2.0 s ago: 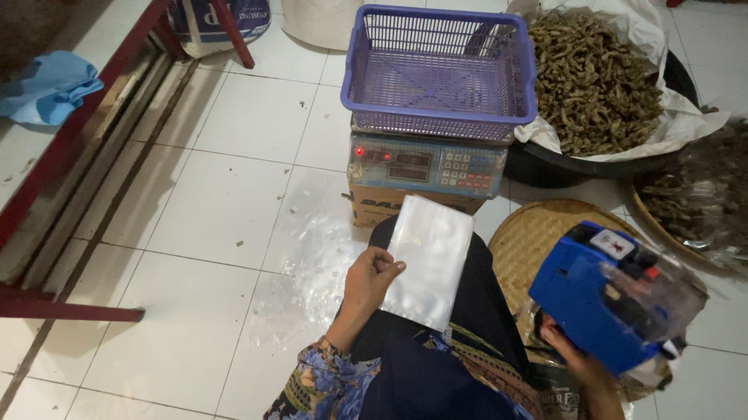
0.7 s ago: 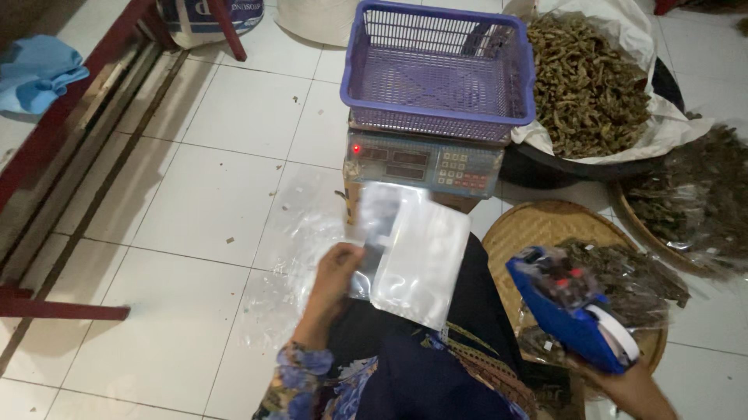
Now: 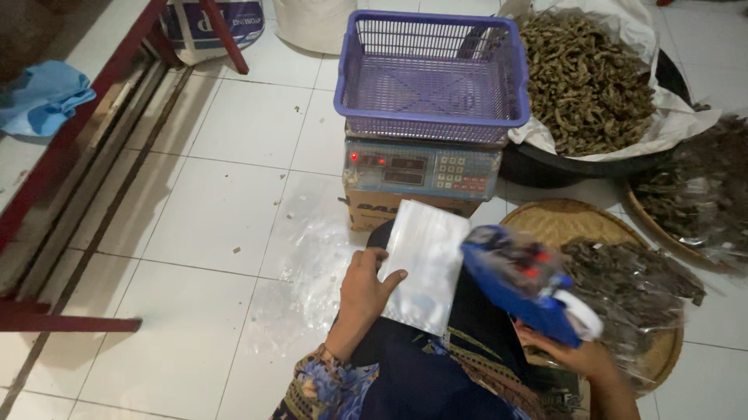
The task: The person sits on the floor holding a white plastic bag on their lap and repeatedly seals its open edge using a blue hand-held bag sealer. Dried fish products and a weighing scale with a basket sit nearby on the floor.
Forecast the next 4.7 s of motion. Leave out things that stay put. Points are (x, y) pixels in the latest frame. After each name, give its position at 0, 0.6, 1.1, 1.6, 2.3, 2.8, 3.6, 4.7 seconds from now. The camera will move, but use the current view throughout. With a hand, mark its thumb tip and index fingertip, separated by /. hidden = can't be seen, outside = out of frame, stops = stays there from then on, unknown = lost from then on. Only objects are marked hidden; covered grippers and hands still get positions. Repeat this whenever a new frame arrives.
blue hand-held label gun: (528, 286) (525, 284) (583, 290) (647, 287) (495, 273) (525, 276) (563, 284) (469, 277)
clear plastic bag: (422, 266) (425, 266) (419, 259) (313, 252) hidden hidden hidden hidden
left hand: (404, 274)/(384, 256) (400, 272)/(383, 271) (380, 259)/(380, 260) (280, 258)/(285, 260) (402, 270)/(382, 258) (399, 266)/(385, 264) (384, 258)/(384, 237) (401, 272)/(383, 262)
right hand: (524, 336)/(521, 320) (560, 334)/(570, 315) (559, 343)/(558, 326) (577, 328)/(573, 313) (519, 324)/(516, 304) (562, 324)/(577, 310) (551, 337)/(551, 320) (506, 319)/(507, 295)

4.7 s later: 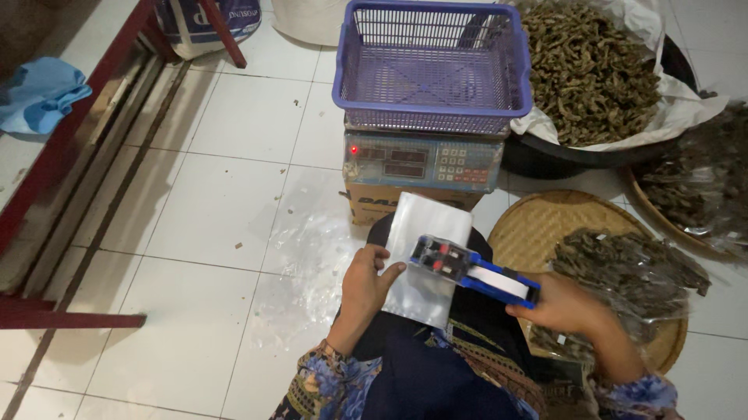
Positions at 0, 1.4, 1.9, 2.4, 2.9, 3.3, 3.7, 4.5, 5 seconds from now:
blue hand-held label gun: (471, 271) (467, 271) (543, 286) (579, 282) (470, 274) (529, 286) (574, 294) (574, 267) (563, 270)
clear plastic bag: hidden (423, 259) (424, 257) (315, 244) hidden hidden hidden hidden hidden
left hand: (402, 266)/(384, 257) (403, 269)/(382, 260) (394, 261)/(384, 263) (287, 251)/(271, 244) (402, 270)/(382, 260) (396, 268)/(381, 259) (386, 257)/(380, 260) (383, 270)/(363, 250) (403, 275)/(382, 256)
right hand: (508, 313)/(509, 288) (503, 314)/(505, 292) (567, 337)/(571, 314) (546, 325)/(551, 307) (504, 315)/(499, 287) (561, 332)/(568, 311) (575, 346)/(581, 328) (541, 312)/(540, 290) (531, 315)/(531, 292)

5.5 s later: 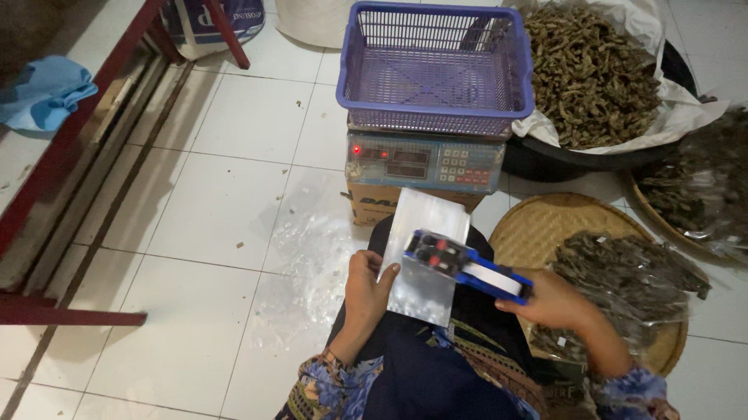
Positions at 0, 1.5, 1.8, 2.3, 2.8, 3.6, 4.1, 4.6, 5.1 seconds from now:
blue hand-held label gun: (465, 265) (460, 265) (500, 276) (571, 283) (473, 269) (577, 281) (495, 273) (500, 271) (566, 283)
clear plastic bag: hidden (424, 256) (424, 256) (350, 242) hidden hidden hidden hidden hidden
clear plastic bag: hidden hidden hidden hidden (425, 258) (390, 246) hidden hidden hidden
left hand: (397, 265)/(378, 260) (399, 266)/(383, 256) (395, 264)/(382, 263) (325, 255)/(321, 254) (403, 272)/(384, 260) (357, 263)/(360, 260) (388, 274)/(372, 258) (398, 274)/(379, 265) (389, 260)/(383, 258)
right hand: (498, 309)/(501, 283) (499, 307)/(498, 283) (537, 320)/(545, 295) (544, 330)/(549, 320) (507, 314)/(507, 291) (547, 322)/(555, 316) (522, 320)/(516, 301) (542, 314)/(551, 298) (560, 334)/(567, 322)

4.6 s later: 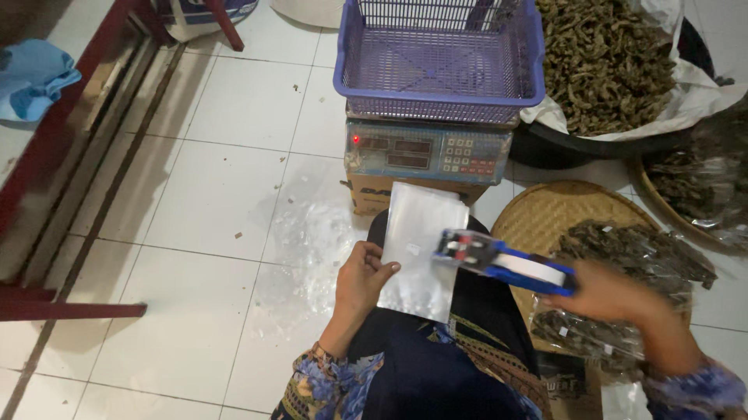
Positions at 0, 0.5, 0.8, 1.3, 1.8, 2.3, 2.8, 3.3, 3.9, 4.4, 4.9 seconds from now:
blue hand-held label gun: (503, 261) (569, 273) (579, 262) (565, 248) (479, 245) (570, 267) (580, 266) (598, 257) (529, 260) (472, 246) (525, 257)
clear plastic bag: (422, 251) (424, 243) (381, 236) hidden hidden hidden hidden hidden hidden hidden hidden
clear plastic bag: hidden hidden hidden (420, 246) (423, 244) (425, 242) (409, 237) (311, 234) hidden hidden hidden
left hand: (398, 266)/(379, 256) (388, 252)/(382, 250) (346, 250)/(350, 237) (370, 245)/(355, 231) (399, 249)/(385, 240) (394, 247)/(386, 249) (372, 245)/(375, 231) (288, 248)/(287, 244) (410, 258)/(378, 229) (394, 253)/(381, 248) (393, 251)/(382, 249)
right hand: (545, 306)/(554, 289) (562, 325)/(569, 312) (554, 312)/(555, 297) (536, 292)/(534, 277) (512, 290)/(507, 264) (595, 321)/(605, 313) (565, 319)/(567, 301) (567, 309)/(571, 288) (536, 312)/(535, 294) (504, 287)/(504, 267) (562, 302)/(569, 279)

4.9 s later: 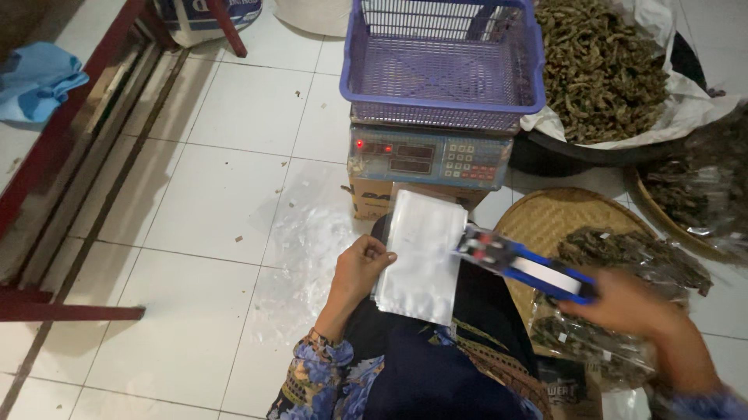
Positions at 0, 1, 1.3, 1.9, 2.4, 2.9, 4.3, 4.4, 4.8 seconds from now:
blue hand-held label gun: (524, 264) (593, 269) (584, 275) (601, 261) (568, 272) (554, 266) (566, 279) (567, 279) (557, 293)
stack of white plastic bags: (421, 257) (424, 257) (426, 264) (447, 255) (437, 262) (422, 254) (428, 260) stops
left hand: (394, 257)/(382, 254) (415, 251)/(386, 232) (417, 254)/(401, 238) (437, 231)/(438, 216) (431, 237)/(430, 219) (416, 231)/(403, 227) (416, 226)/(417, 228) stops
right hand: (561, 309)/(567, 285) (551, 318)/(554, 299) (543, 319)/(544, 304) (554, 303)/(554, 283) (545, 311)/(541, 292) (533, 313)/(531, 297) (529, 320)/(529, 299) (529, 321)/(529, 301) (523, 321)/(527, 303)

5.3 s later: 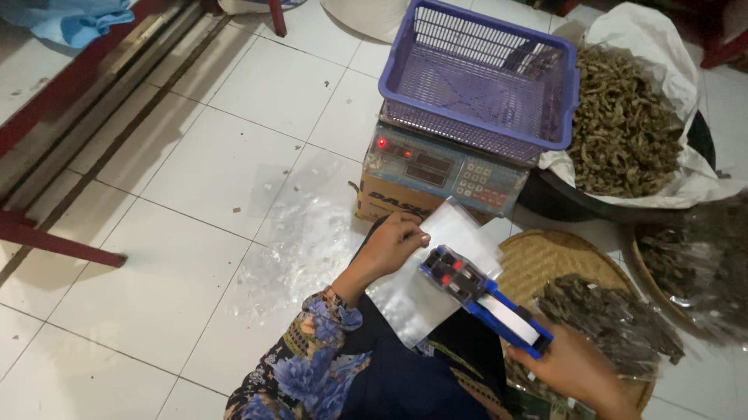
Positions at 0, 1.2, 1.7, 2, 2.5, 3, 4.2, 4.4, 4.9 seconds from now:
blue hand-held label gun: (483, 299) (578, 338) (476, 307) (515, 331) (574, 348) (513, 334) (570, 339) (532, 338) (475, 325)
clear plastic bag: hidden (435, 279) (435, 275) (437, 277) (416, 258) hidden hidden hidden hidden
clear plastic bag: hidden hidden hidden hidden hidden (434, 278) (373, 241) (325, 234) hidden
left hand: (427, 238)/(423, 243) (418, 264)/(405, 242) (419, 262)/(404, 253) (417, 263)/(404, 259) (380, 238)/(384, 236) (414, 274)/(401, 240) (336, 230)/(339, 223) (328, 229)/(311, 208) (413, 276)/(398, 255)
right hand: (508, 350)/(521, 336) (525, 363)/(534, 342) (498, 360)/(510, 335) (557, 395)/(569, 373) (551, 404)/(563, 379) (516, 382)/(526, 358) (537, 389)/(541, 377) (525, 385)/(518, 365) (512, 380)/(522, 345)

